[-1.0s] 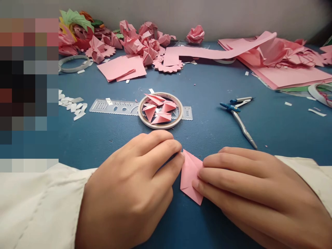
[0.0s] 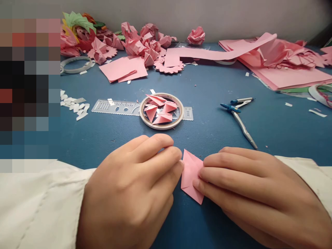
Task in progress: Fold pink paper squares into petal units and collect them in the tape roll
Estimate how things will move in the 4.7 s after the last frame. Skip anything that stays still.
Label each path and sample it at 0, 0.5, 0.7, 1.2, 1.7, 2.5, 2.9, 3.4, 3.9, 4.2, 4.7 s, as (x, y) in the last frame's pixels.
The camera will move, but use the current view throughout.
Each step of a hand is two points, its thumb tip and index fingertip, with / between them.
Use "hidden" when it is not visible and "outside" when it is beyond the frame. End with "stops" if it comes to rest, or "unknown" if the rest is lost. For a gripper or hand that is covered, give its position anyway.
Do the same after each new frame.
folded pink paper square: (192, 176) (192, 176) (192, 176) (192, 176) (195, 175) (197, 175) (195, 179) (194, 183) (196, 192) (201, 194) (203, 176)
left hand: (177, 171)/(169, 192) (174, 167)/(179, 168) (175, 169)/(181, 170) (173, 168)/(183, 165) (191, 198)/(189, 179) (182, 200)/(173, 221) unknown
right hand: (206, 184)/(199, 196) (203, 181)/(199, 195) (203, 180)/(201, 196) (201, 180)/(202, 200) (203, 182)/(202, 198) (211, 168)/(201, 169) (205, 170)/(212, 189) (196, 179)/(191, 173) (208, 170)/(208, 188) (208, 170)/(213, 192) (209, 161)/(237, 196)

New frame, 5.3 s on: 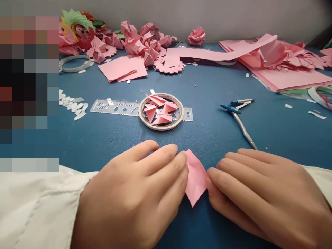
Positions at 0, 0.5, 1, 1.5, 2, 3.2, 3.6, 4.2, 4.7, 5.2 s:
left hand: (194, 194)/(197, 176) (189, 180)/(186, 176) (190, 180)/(183, 178) (188, 182)/(183, 178) (196, 207)/(196, 176) (190, 186)/(184, 189) (216, 223)/(198, 182) (197, 197)/(186, 193) (187, 182)/(173, 200) (186, 173)/(175, 202)
right hand: (204, 174)/(212, 191) (209, 176)/(197, 168) (207, 175)/(196, 166) (204, 179)/(191, 161) (209, 182)/(190, 162) (192, 181)/(185, 165) (193, 182)/(184, 159) (202, 173)/(185, 158) (201, 174)/(184, 159) (202, 179)/(194, 176)

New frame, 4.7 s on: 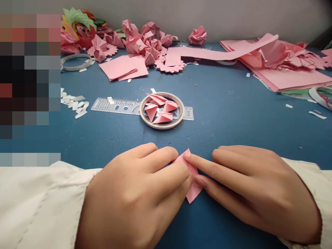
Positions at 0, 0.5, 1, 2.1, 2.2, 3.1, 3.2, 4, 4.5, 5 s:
left hand: (188, 180)/(173, 198) (187, 171)/(176, 200) (187, 168)/(178, 195) (196, 194)/(188, 184) (186, 185)/(180, 193) (197, 199)/(194, 176) (199, 199)/(196, 173) (174, 194)/(187, 171) (192, 215)/(195, 186) (186, 204)/(188, 192)
right hand: (202, 172)/(185, 158) (203, 177)/(195, 174) (204, 173)/(188, 161) (194, 195)/(188, 163) (193, 197)/(189, 165) (198, 197)/(207, 191) (200, 186)/(213, 198) (205, 187)/(199, 196) (206, 185)/(195, 188) (210, 183)/(191, 175)

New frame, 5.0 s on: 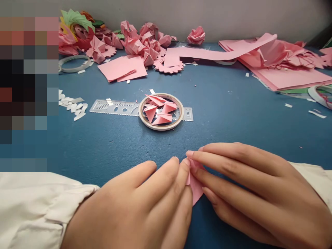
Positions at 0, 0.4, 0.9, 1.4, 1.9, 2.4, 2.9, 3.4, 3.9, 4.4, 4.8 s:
folded pink paper square: (194, 182) (188, 179) (195, 179) stops
left hand: (187, 207)/(188, 194) (191, 201)/(198, 181) (200, 204)/(202, 174) (183, 189)/(192, 174) (188, 191)/(189, 180) (203, 211)/(202, 173) (182, 199)/(185, 181) (186, 199)/(191, 178) (196, 217)/(201, 178) (191, 192)/(193, 172) (186, 185)/(192, 168)
right hand: (210, 186)/(191, 177) (208, 183)/(190, 181) (202, 170)/(190, 165) (203, 167)/(195, 168) (203, 165)/(195, 164) (203, 165)/(193, 162) (205, 167)/(195, 164) (203, 165)/(193, 163) (203, 167)/(192, 164) (207, 168)/(195, 164) (206, 167)/(194, 164)

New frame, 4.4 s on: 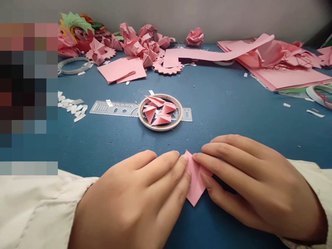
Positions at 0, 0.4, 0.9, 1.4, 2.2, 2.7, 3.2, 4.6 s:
left hand: (189, 191)/(192, 172) (184, 185)/(191, 168) (184, 188)/(192, 172) (199, 203)/(202, 173) (184, 185)/(192, 171) (183, 186)/(193, 169) (184, 191)/(192, 174) (180, 188)/(193, 169)

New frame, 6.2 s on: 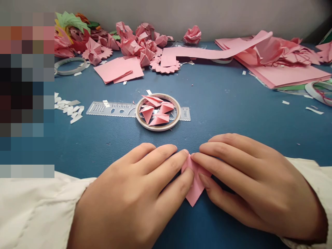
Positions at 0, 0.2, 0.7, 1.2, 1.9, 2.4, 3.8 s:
right hand: (202, 166)/(193, 167) (203, 167)/(191, 163) (201, 164)/(194, 168) (202, 169)/(193, 167) (192, 189)/(194, 172) (203, 166)/(194, 168) (201, 166)/(191, 165)

